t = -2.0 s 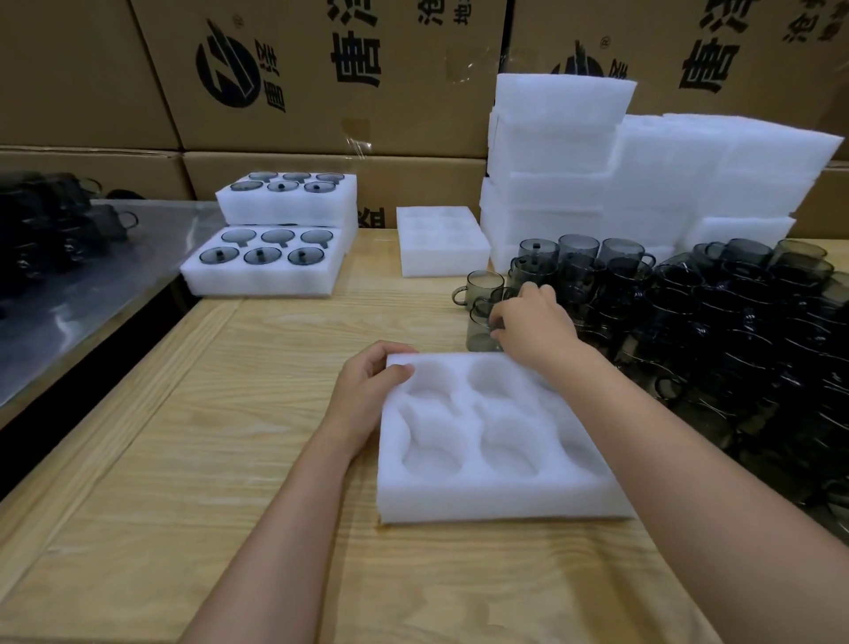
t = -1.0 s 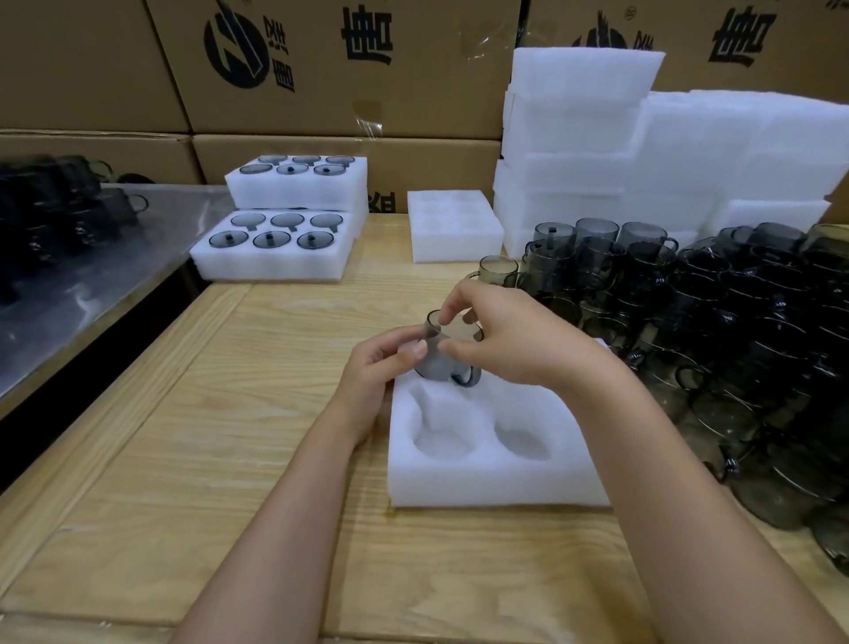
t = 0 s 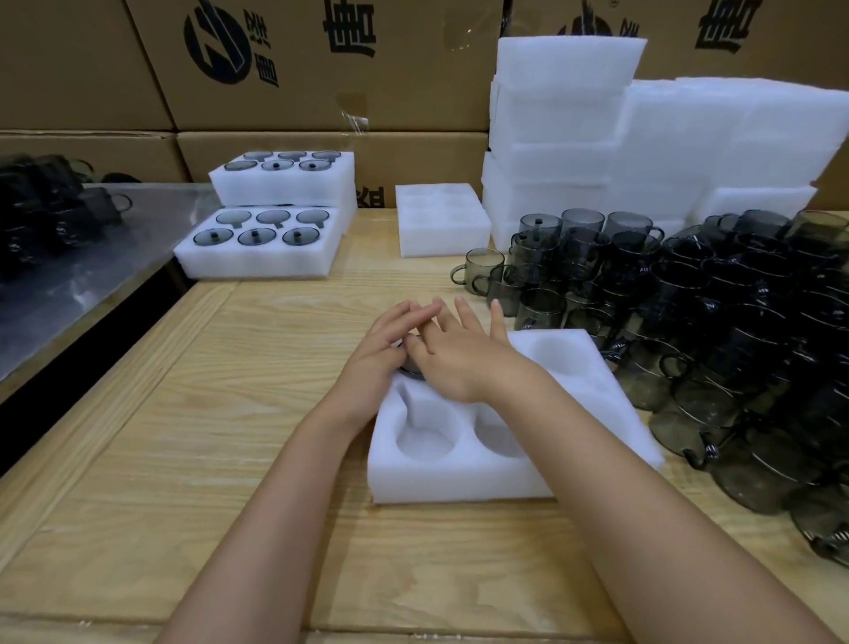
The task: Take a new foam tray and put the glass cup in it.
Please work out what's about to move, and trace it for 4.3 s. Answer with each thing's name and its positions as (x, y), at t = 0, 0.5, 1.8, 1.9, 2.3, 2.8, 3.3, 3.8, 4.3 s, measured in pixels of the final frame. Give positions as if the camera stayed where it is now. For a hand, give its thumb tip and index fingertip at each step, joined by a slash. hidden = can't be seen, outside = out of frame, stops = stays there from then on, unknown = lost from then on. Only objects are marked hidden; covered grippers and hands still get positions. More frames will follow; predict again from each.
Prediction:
smoky glass cup: (419, 361) (418, 357) (397, 341) stops
smoky glass cup: (540, 311) (540, 311) (492, 325) (498, 332) (498, 347) (486, 345) (474, 343) (464, 342) (464, 342)
left hand: (402, 353)/(427, 296) (408, 346)/(422, 311) (407, 338)/(421, 332) (410, 321)/(422, 303) (497, 309)/(506, 301) (529, 314)/(531, 303) (530, 318)/(527, 301) (500, 317)/(482, 280) (477, 338)/(461, 310)
right hand: (409, 334)/(412, 303) (407, 326)/(413, 334) (507, 310)/(502, 320) (515, 320)/(512, 330) (504, 314)/(499, 325) (467, 360)/(454, 316) (463, 353)/(447, 323) (513, 294)/(509, 281) (662, 314)/(662, 309)

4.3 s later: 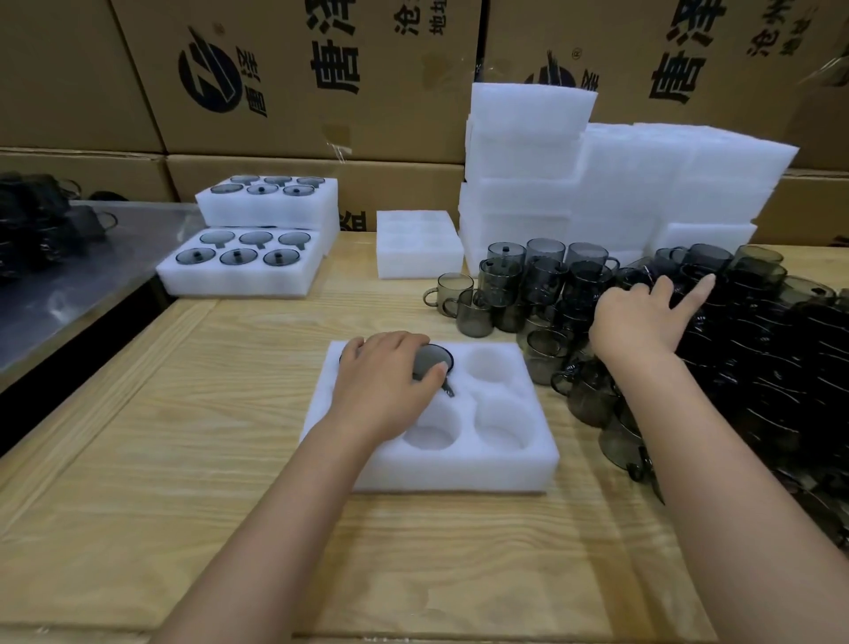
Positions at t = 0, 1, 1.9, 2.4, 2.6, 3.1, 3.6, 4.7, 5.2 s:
smoky glass cup: (500, 280) (500, 280) (500, 280) (500, 280) (500, 280) (500, 280) (482, 276) (351, 407) (354, 410)
left hand: (440, 357)/(428, 331) (508, 373)/(489, 323) (502, 331)/(511, 314) (422, 317)/(417, 291) (334, 348)/(332, 318) (339, 365)/(351, 335) (342, 357)/(347, 331) (332, 339)/(342, 300) (357, 321)/(383, 313)
right hand: (613, 338)/(613, 333) (479, 348)/(478, 313) (462, 370)/(462, 313) (468, 338)/(462, 342) (472, 335)/(462, 341) (510, 273)/(515, 255) (487, 277)/(491, 274) (344, 429)/(353, 363) (367, 364)/(362, 343)

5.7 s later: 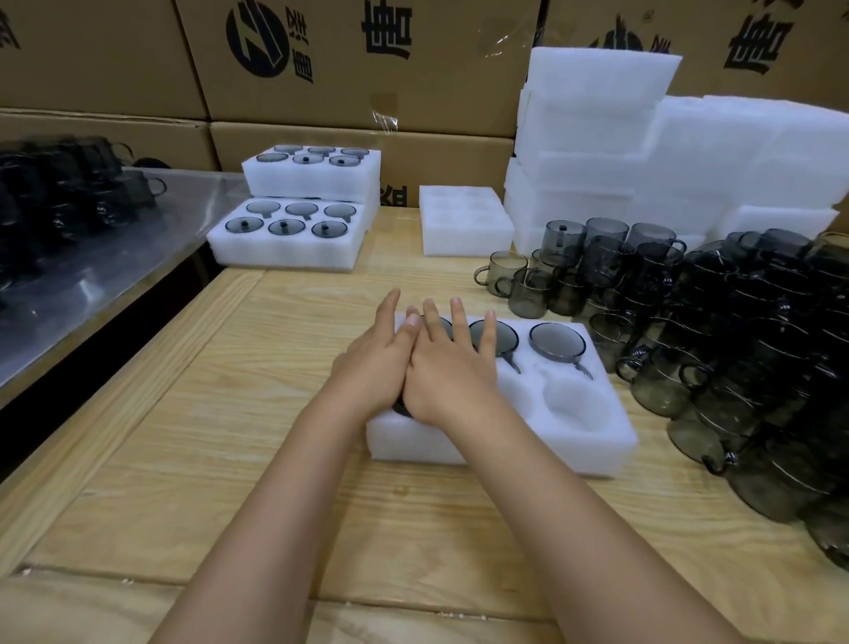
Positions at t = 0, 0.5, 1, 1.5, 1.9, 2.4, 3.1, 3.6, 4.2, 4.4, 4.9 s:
smoky glass cup: (411, 396) (414, 390) (401, 376) stops
smoky glass cup: hidden hidden hidden hidden (703, 339) (558, 349) (524, 381) (511, 389) hidden hidden hidden
left hand: (414, 309)/(401, 284) (406, 327)/(399, 304) (405, 354)/(405, 305) (394, 341)/(402, 305) (401, 340)/(403, 305) (459, 361)/(471, 299) (520, 419)/(489, 355) (444, 345)/(467, 344) (539, 346)/(541, 319) (536, 345)/(537, 313) (528, 350)/(501, 323)
right hand: (407, 360)/(417, 296) (411, 324)/(408, 324) (689, 333)/(717, 304) (731, 359)/(761, 350) (702, 336)/(711, 326) (558, 370)/(545, 366) (500, 397)/(508, 341) (483, 406)/(480, 333) (465, 391)/(468, 309) (466, 391)/(469, 311) (506, 361)/(511, 367)

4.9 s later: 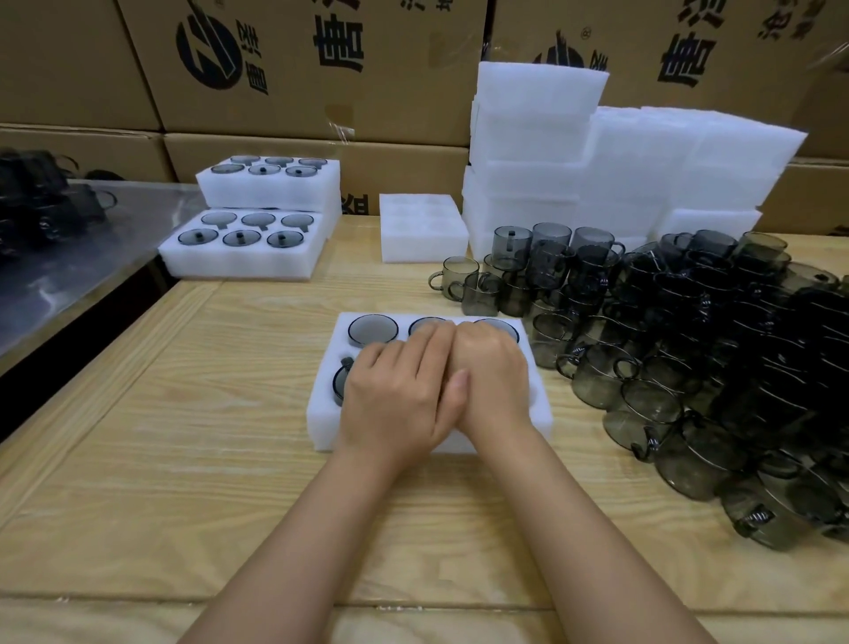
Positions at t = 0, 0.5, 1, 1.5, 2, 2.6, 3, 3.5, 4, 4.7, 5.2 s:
white six-slot foam tray: (430, 381) (430, 381) (430, 381) (430, 381) (430, 381) (430, 381) (430, 381) (430, 381) (430, 381) (425, 376) (366, 322)
smoky glass cup: hidden hidden (760, 389) (499, 331) (508, 372) (503, 375) (504, 378) (505, 396) (416, 312) (285, 187) (285, 187)
left hand: (459, 351)/(440, 327) (444, 355)/(431, 352) (442, 357)/(429, 366) (444, 363)/(434, 353) (481, 387)/(474, 355) (465, 376)/(463, 345) (468, 369)/(472, 353) (533, 332)/(520, 302) (547, 362)/(509, 308) (313, 327)/(311, 352) (270, 302)/(290, 305)
right hand: (449, 362)/(450, 369) (726, 376)/(800, 366) (725, 370)/(758, 387) (503, 355)/(508, 346) (511, 387)/(517, 368) (499, 397)/(505, 382) (488, 400)/(498, 350) (487, 361)/(484, 300) (481, 354)/(482, 312) (495, 353)/(485, 330) (452, 331)/(471, 303)

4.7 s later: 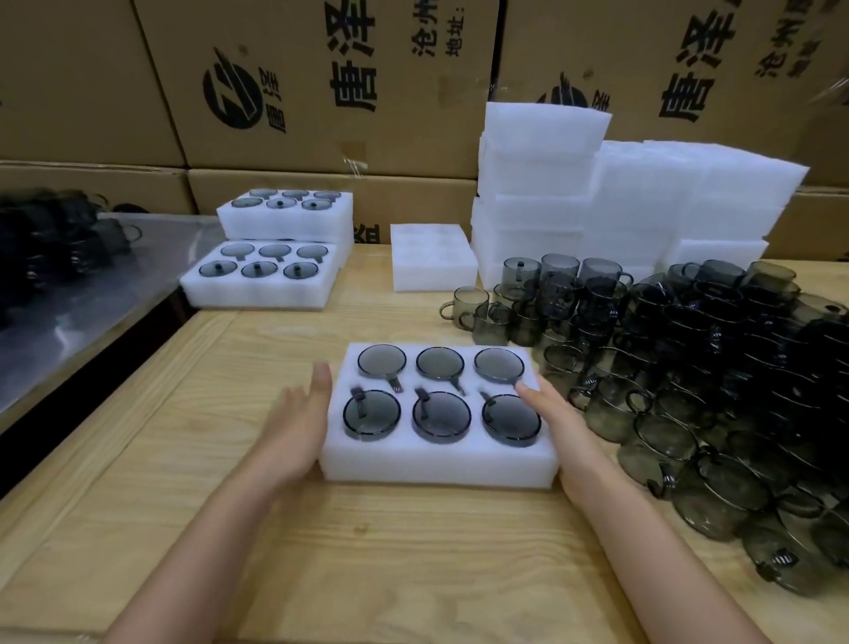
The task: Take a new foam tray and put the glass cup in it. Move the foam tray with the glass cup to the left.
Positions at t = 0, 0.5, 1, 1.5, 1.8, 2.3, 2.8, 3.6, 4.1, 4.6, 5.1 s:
white six-slot foam tray: (440, 413) (384, 361) (266, 245) (249, 237) (255, 237) stops
white six-slot foam tray: (432, 256) (432, 256) (432, 256) (432, 256) (432, 256) (432, 256) (432, 256) (369, 230) (419, 358) (412, 424) (455, 455)
left hand: (330, 360)/(326, 382) (290, 337)/(307, 338) (273, 241)/(260, 248) (255, 217)/(230, 247) (249, 215)/(225, 260) (323, 294)/(271, 234) (396, 286)/(404, 254) (405, 292)/(398, 293) (496, 412)/(479, 376) (311, 347)/(319, 331) (374, 381)/(382, 353)
right hand: (508, 386)/(498, 363) (465, 363)/(483, 335) (394, 383)/(388, 366) (381, 409)/(375, 383) (383, 409)/(373, 385) (382, 406)/(371, 383) (379, 406)/(370, 385) (415, 377)/(408, 355) (495, 352)/(505, 321) (486, 374)/(492, 362) (533, 375)/(526, 370)

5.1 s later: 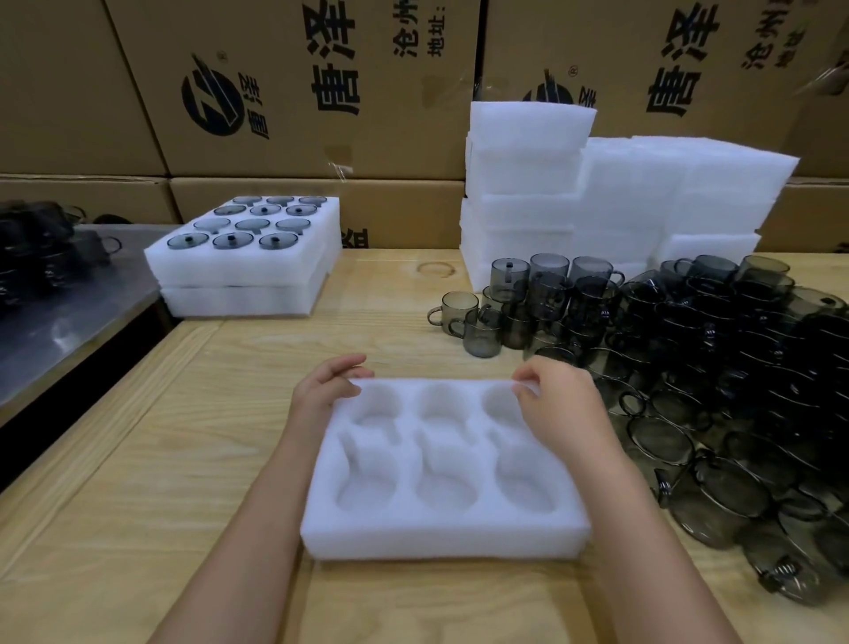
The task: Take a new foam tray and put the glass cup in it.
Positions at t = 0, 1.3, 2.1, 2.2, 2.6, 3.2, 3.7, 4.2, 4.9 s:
smoky glass cup: (554, 363) (464, 355) (389, 405) (387, 407) (385, 399) (392, 413) (392, 404) stops
smoky glass cup: (603, 410) (603, 410) (603, 410) (603, 410) (603, 410) (603, 410) (603, 410) (593, 405) (465, 375)
left hand: (359, 390)/(366, 362) (370, 363)/(384, 359) (374, 368)/(387, 379) (374, 373)/(384, 379) (351, 324)/(375, 318) (388, 357)/(398, 354) (370, 407)/(382, 363) (369, 399)/(381, 362) (432, 371)/(448, 330)
right hand: (522, 380)/(516, 374) (446, 346)/(464, 357) (358, 405)/(367, 364) (352, 413)/(369, 369) (372, 333)/(377, 340) (392, 387)/(393, 377) (597, 349)/(601, 352) (589, 410)/(596, 419) (478, 395)/(466, 387)

